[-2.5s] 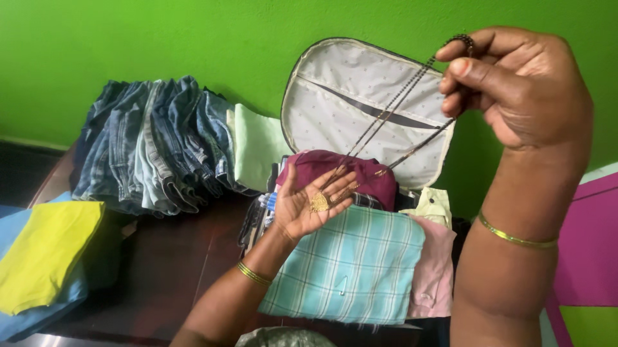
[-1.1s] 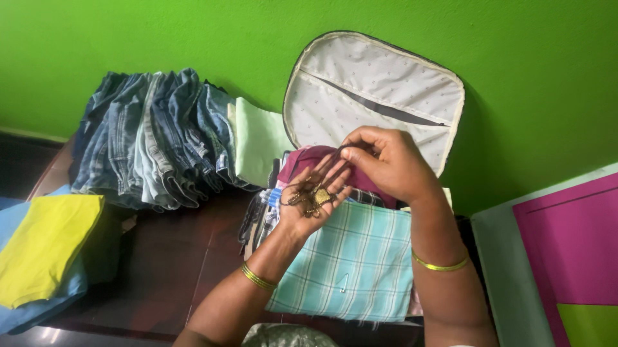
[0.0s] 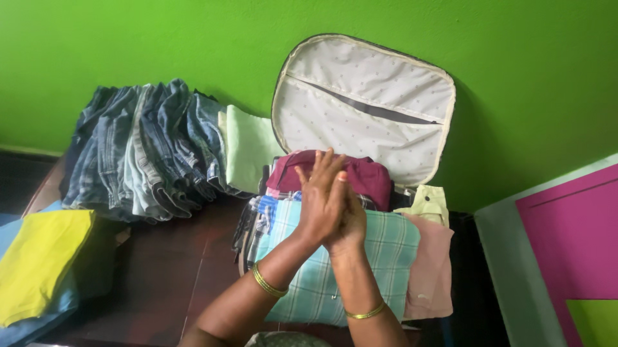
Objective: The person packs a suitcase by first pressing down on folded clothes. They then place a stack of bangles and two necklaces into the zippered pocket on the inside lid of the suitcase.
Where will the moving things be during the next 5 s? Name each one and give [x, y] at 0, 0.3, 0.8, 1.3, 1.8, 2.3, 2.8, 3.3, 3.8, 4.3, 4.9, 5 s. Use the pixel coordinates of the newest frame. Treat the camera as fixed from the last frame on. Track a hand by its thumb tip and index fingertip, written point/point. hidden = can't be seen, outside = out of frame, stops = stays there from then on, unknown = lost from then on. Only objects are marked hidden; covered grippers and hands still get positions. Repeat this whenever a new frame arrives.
black bead necklace with gold pendant: [336, 200] [343, 198] [356, 186] [357, 187] [383, 187] [420, 170] [407, 134] [410, 133] [415, 143] [415, 140] stops
suitcase lid with white lining and zippered pocket: [363, 108] [363, 108] [363, 108] [370, 105] [376, 108] [394, 116] [394, 124] [396, 118] [399, 129] [398, 122] [396, 107] [396, 106]
left hand: [344, 175]/[343, 157] [348, 148]/[350, 140] [344, 114]/[347, 108] [342, 114]/[344, 106] [343, 136]/[347, 125] [341, 152]/[349, 146] [339, 178]/[351, 163] [348, 181]/[356, 163] [359, 196]/[366, 171] [381, 175]/[378, 174] [370, 158]/[369, 87] [369, 159]/[367, 89]
right hand: [352, 186]/[330, 170] [359, 185]/[346, 172] [376, 175]/[358, 168] [378, 175]/[358, 168] [402, 174]/[388, 165] [447, 157]/[425, 146] [423, 112]/[402, 114] [415, 129]/[406, 115] [412, 150]/[407, 137] [412, 141]/[407, 132] [440, 119]/[420, 122] [435, 123]/[421, 123]

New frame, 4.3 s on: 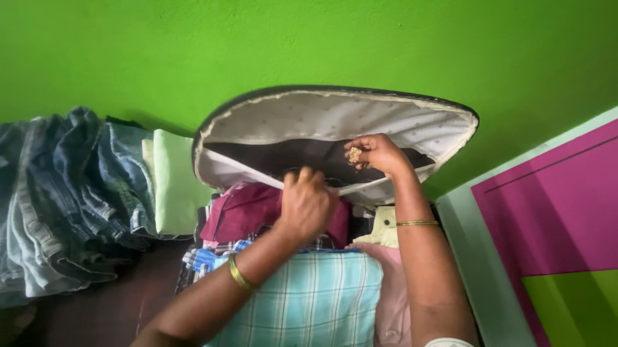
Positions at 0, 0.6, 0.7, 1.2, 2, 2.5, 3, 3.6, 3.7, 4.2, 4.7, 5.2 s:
black bead necklace with gold pendant: [355, 155] [356, 153] [354, 153] [356, 163] [353, 165] [339, 162] [283, 147] hidden hidden hidden hidden hidden
suitcase lid with white lining and zippered pocket: [333, 143] [329, 127] [329, 127] [331, 128] [328, 126] [327, 128] [328, 130] [326, 134] [327, 132] [326, 134] [326, 131] [325, 146]
left hand: [323, 201]/[320, 200] [310, 183]/[297, 110] [309, 184]/[296, 111] [308, 189]/[295, 115] [309, 185]/[293, 112] [308, 188]/[293, 113] [286, 194]/[276, 162] [281, 194]/[278, 177] [282, 194]/[278, 177] [274, 189]/[279, 171] [303, 174]/[294, 143] [271, 155]/[301, 123]
right hand: [353, 157]/[347, 147] [376, 133]/[358, 137] [373, 137]/[359, 137] [359, 165]/[354, 151] [355, 163]/[353, 155] [341, 160]/[340, 150] [290, 140]/[288, 131] [269, 154]/[262, 146] [269, 154]/[262, 147] [311, 150]/[310, 140] [342, 186]/[341, 177] [313, 225]/[316, 201]

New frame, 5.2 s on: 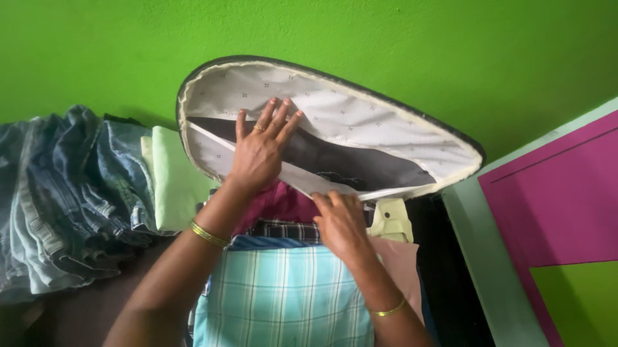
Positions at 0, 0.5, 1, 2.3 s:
left hand: [268, 146]/[299, 111] [258, 135]/[290, 115] [266, 122]/[289, 107] [253, 176]/[288, 118]
right hand: [314, 218]/[316, 193] [297, 221]/[295, 210] [308, 241]/[303, 228] [298, 190]/[293, 188]

